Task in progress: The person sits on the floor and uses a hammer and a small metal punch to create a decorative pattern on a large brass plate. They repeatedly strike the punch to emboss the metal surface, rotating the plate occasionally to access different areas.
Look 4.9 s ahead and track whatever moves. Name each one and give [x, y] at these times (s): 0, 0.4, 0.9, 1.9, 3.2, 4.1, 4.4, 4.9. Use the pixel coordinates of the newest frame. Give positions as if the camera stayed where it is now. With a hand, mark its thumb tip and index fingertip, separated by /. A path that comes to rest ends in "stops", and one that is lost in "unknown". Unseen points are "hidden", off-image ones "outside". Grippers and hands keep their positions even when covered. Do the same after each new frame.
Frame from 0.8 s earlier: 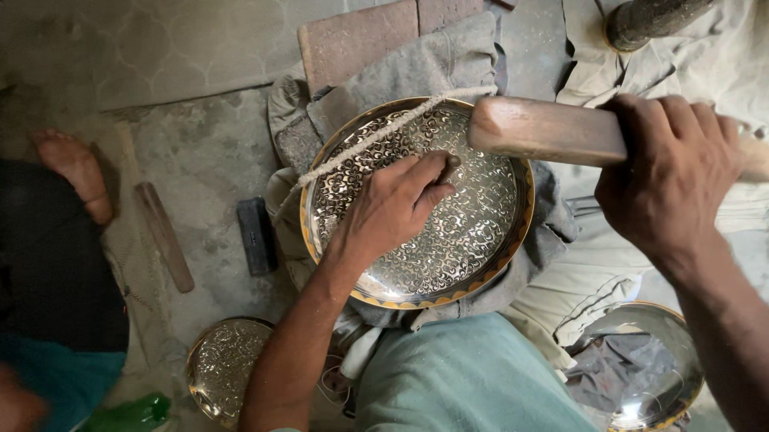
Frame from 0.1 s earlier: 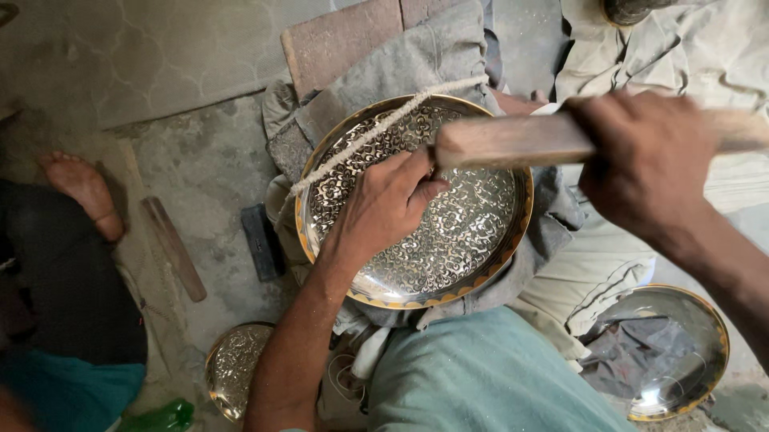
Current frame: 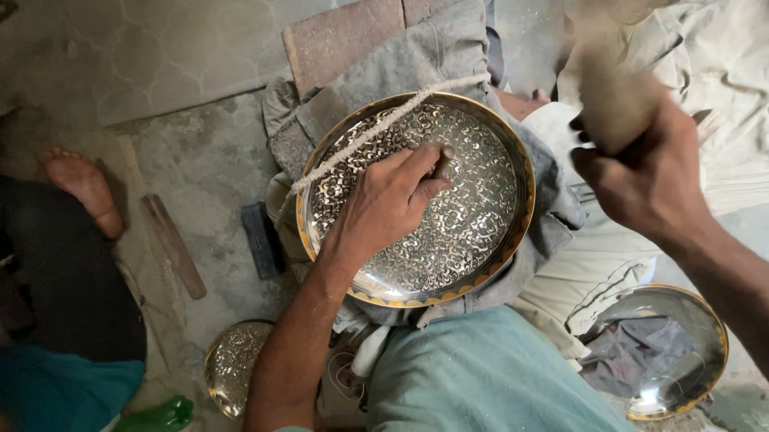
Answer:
wooden mallet stick: [615, 90] [572, 122] [603, 93] [590, 158] [535, 143] [535, 102] [489, 133] [504, 113]
small metal punch: [441, 157] [442, 157] [443, 158] [446, 156] [404, 171] [390, 176] [388, 186] [391, 175]
left hand: [448, 183]/[441, 156] [443, 180]/[442, 152] [441, 182]/[440, 156] [443, 178]/[447, 147] [426, 180]/[407, 167] [415, 184]/[393, 172] stops
right hand: [587, 145]/[584, 111] [578, 151]/[585, 105] [579, 155]/[574, 119] [576, 181]/[583, 143] [583, 151]/[539, 109] [533, 149]/[521, 83] [547, 139]/[496, 95] [549, 135]/[511, 97]

